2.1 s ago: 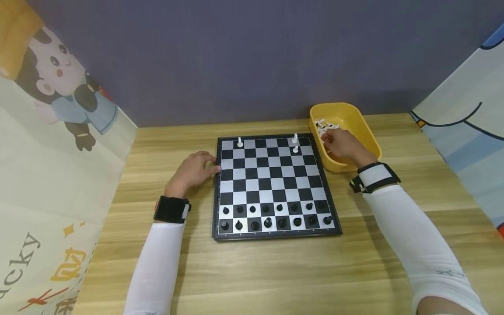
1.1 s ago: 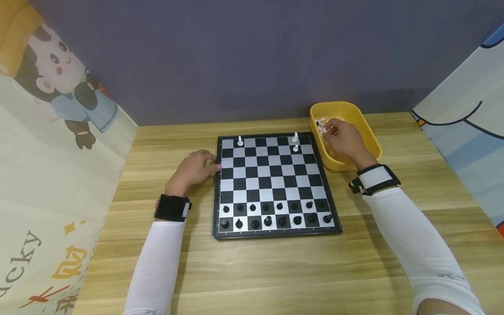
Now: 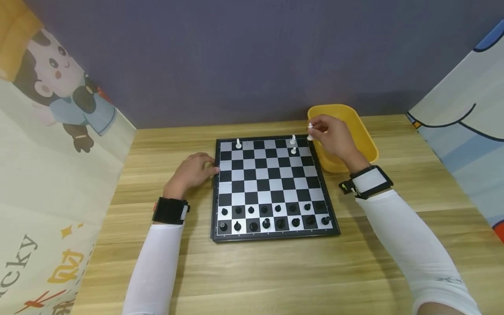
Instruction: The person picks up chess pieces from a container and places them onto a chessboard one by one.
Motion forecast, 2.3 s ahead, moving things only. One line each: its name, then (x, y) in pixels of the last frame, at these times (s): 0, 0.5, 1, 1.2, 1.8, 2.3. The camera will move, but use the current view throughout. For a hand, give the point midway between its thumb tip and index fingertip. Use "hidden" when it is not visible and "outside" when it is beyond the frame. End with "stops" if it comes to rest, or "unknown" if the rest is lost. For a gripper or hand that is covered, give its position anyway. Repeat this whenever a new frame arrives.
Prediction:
tall white chess queen: (310, 132) (304, 133) (298, 134) (295, 135) (287, 137) (279, 140)
right hand: (313, 127) (307, 127) (301, 129) (298, 129) (291, 130) (284, 135)

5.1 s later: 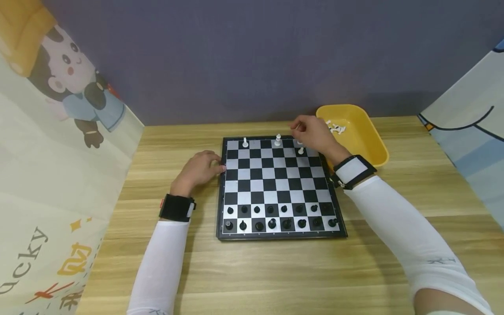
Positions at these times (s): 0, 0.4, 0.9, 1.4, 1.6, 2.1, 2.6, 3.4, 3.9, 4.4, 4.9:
white chess rook: hidden hidden hidden hidden hidden hidden (335, 132) (324, 125) (314, 129) (313, 133) (313, 137)
right hand: (294, 129) (318, 115) (335, 123) (331, 137) (332, 141) (335, 145) (341, 133) (334, 120) (322, 122) (321, 127) (319, 132)

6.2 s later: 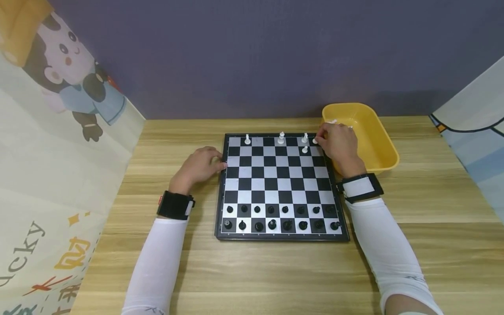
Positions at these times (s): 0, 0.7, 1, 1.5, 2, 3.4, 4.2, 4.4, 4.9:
white chess bishop: hidden hidden hidden hidden hidden (336, 137) (335, 133) (336, 130) (336, 125)
right hand: (322, 136) (326, 129) (338, 122) (344, 123) (342, 131) (342, 144) (341, 133) (341, 131) (339, 126)

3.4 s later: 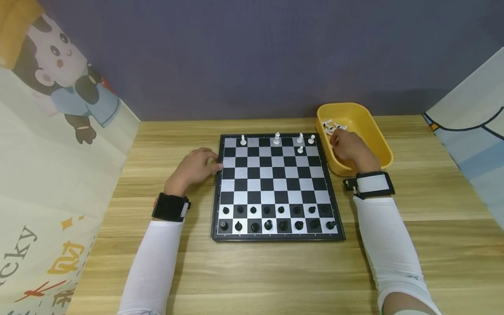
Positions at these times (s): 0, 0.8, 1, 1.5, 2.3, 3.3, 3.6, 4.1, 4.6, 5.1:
white chess bishop: (332, 136) (331, 133) (331, 130) (331, 125) (325, 127) (297, 133) (295, 134) (291, 138) (288, 140) (288, 140)
right hand: (337, 144) (336, 132) (336, 131) (334, 126) (329, 127) (304, 130) (301, 130) (295, 134) (291, 135) (291, 135)

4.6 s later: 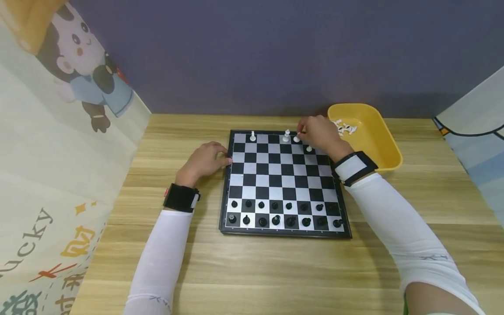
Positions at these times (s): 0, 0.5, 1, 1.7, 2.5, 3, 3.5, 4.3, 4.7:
right hand: (301, 133) (301, 134) (313, 123) (361, 119) (344, 135) (345, 139) (344, 143) (350, 137) (352, 137)

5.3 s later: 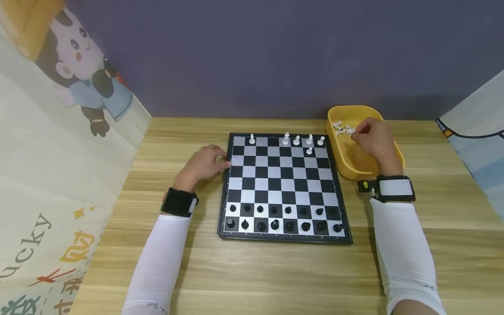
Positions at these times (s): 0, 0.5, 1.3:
white chess bishop: hidden (354, 118) (327, 122)
right hand: (360, 132) (364, 113) (336, 114)

